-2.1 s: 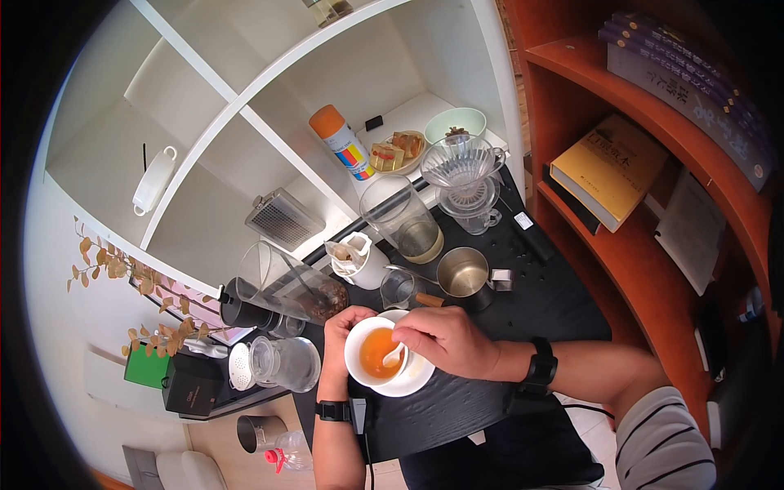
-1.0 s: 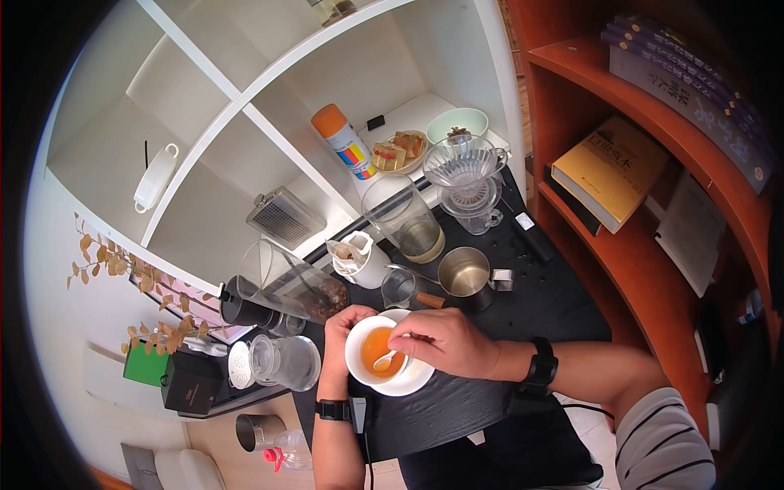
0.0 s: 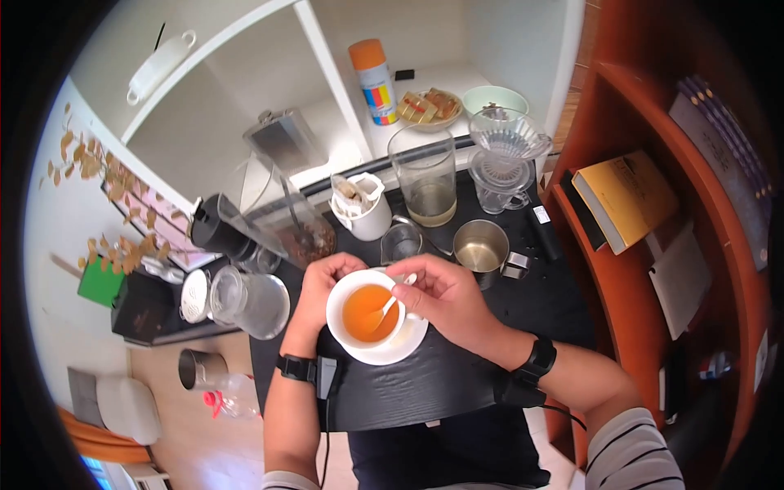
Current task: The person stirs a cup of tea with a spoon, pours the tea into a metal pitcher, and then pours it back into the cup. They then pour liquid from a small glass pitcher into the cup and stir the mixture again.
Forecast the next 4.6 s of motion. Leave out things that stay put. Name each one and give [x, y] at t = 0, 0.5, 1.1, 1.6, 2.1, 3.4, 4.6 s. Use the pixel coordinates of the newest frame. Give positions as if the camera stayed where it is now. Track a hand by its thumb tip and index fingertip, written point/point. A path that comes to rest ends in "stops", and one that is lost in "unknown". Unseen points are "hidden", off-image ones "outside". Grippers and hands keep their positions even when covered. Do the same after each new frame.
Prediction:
right hand: [394, 292]/[388, 275] [395, 288]/[386, 289] [409, 273]/[399, 273] [405, 288]/[395, 285] [411, 290]/[402, 291] [414, 282]/[410, 283] [398, 304]/[392, 290]

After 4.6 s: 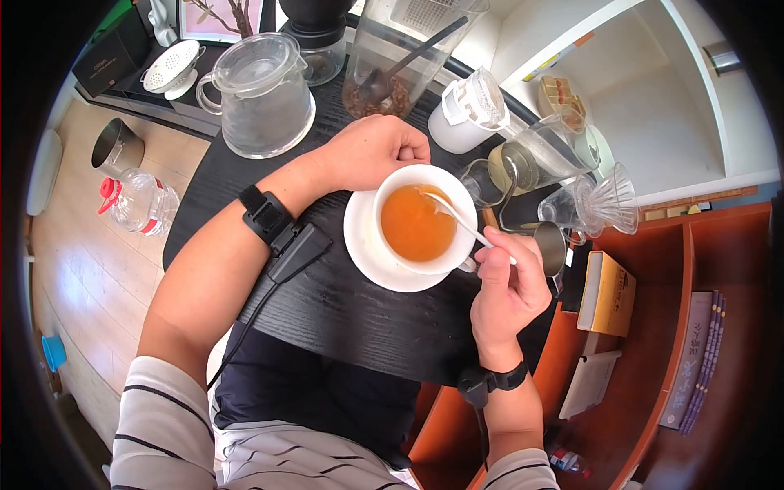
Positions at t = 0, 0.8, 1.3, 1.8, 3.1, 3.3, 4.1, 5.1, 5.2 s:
small white spoon: [467, 227] [473, 225] [451, 243] [468, 248] [475, 226] [466, 241] [476, 226] [473, 222] [467, 221]
right hand: [482, 248]/[486, 229] [494, 241]/[494, 227] [477, 256]/[475, 240] [502, 245]/[493, 239] [498, 238]/[496, 225] [497, 242]/[490, 235] [496, 239]/[495, 226] [490, 240]/[489, 226] [479, 244]/[483, 227]

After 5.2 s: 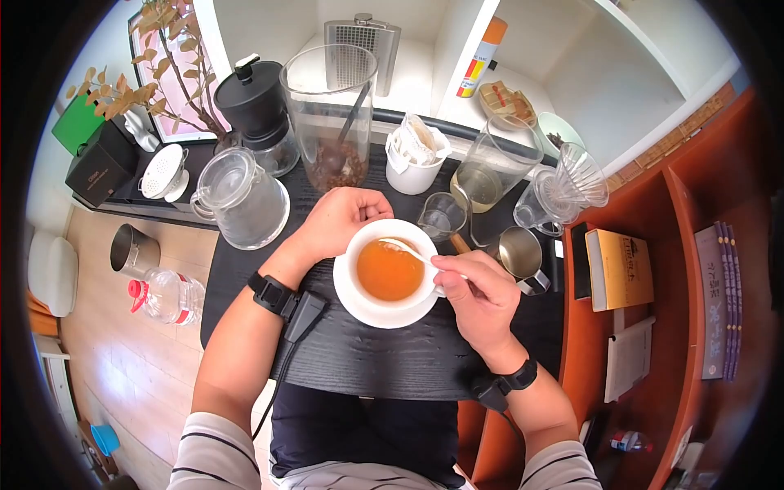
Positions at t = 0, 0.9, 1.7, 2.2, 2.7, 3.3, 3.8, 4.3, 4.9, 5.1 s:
small white spoon: [420, 257] [414, 270] [432, 261] [408, 293] [428, 254] [424, 280] [428, 270] [421, 271] stops
right hand: [437, 272]/[435, 257] [430, 286]/[431, 270] [443, 272]/[446, 260] [425, 302]/[426, 293] [452, 261]/[451, 251] [451, 273]/[444, 269] [453, 259]/[445, 256] [448, 262]/[442, 258] [441, 266]/[439, 253] [438, 265]/[437, 254]

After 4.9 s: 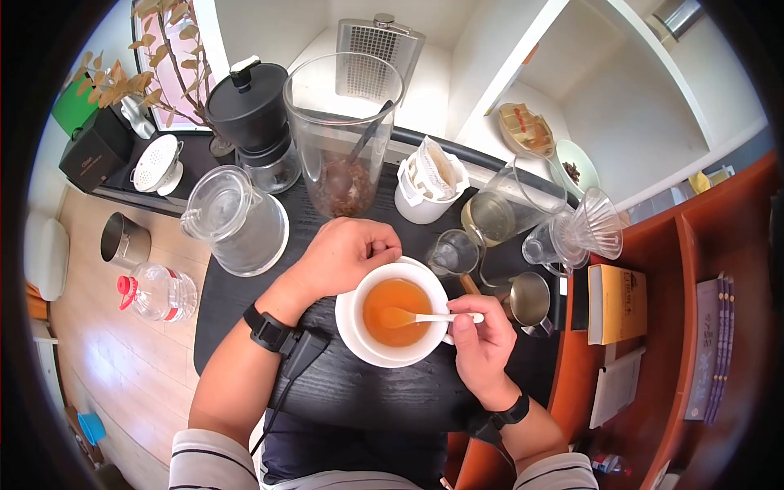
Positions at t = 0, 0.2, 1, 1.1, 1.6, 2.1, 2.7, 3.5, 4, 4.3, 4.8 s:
small white spoon: [430, 317] [430, 317] [432, 319] [433, 318] [431, 317] [432, 321] [436, 314] [443, 319] [443, 306] [434, 329] [436, 307]
right hand: [451, 315]/[451, 301] [449, 313]/[448, 301] [443, 310]/[452, 305] [441, 310]/[451, 304] [440, 311]/[450, 305] [442, 313]/[450, 308] [454, 322]/[451, 310] [467, 334]/[464, 318] [468, 316]/[459, 304] [472, 324]/[455, 316] [461, 315]/[453, 304]

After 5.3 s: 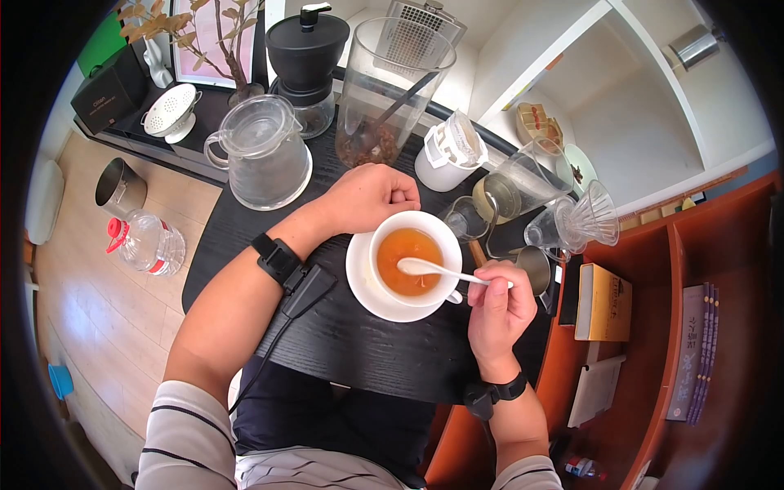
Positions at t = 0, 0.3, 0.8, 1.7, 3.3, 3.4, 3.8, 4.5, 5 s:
small white spoon: [453, 273] [457, 260] [453, 278] [450, 286] [465, 263] [461, 266] [447, 289] [450, 277] [458, 280]
right hand: [492, 279]/[476, 272] [483, 266]/[472, 258] [491, 278]/[473, 270] [487, 283]/[466, 278] [499, 272]/[484, 264] [492, 270]/[477, 265] [483, 286]/[465, 283] [477, 276]/[464, 273] [491, 282]/[475, 277]

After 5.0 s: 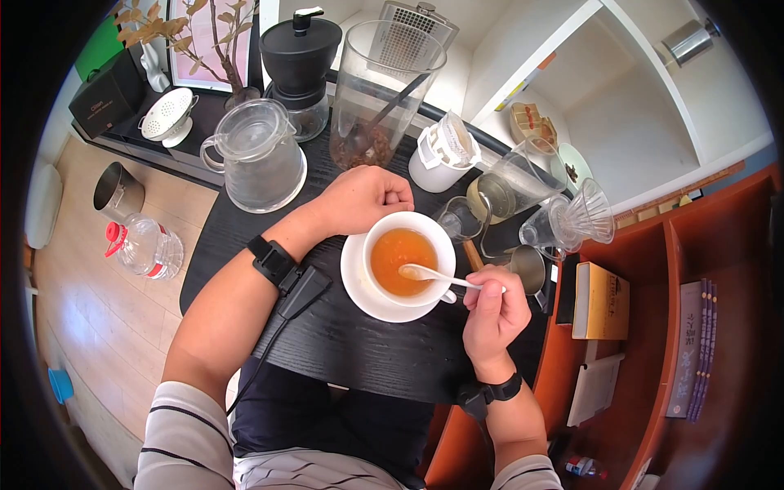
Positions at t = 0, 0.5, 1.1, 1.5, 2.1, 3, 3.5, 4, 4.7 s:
small white spoon: [451, 279] [452, 274] [452, 272] [444, 279] [443, 264] [444, 324] [455, 324] [448, 320] [447, 320]
right hand: [484, 281]/[468, 277] [479, 270]/[465, 268] [482, 278]/[469, 269] [476, 279]/[461, 275] [477, 294]/[465, 280] [477, 357]/[466, 341] [462, 340]/[465, 325] stops

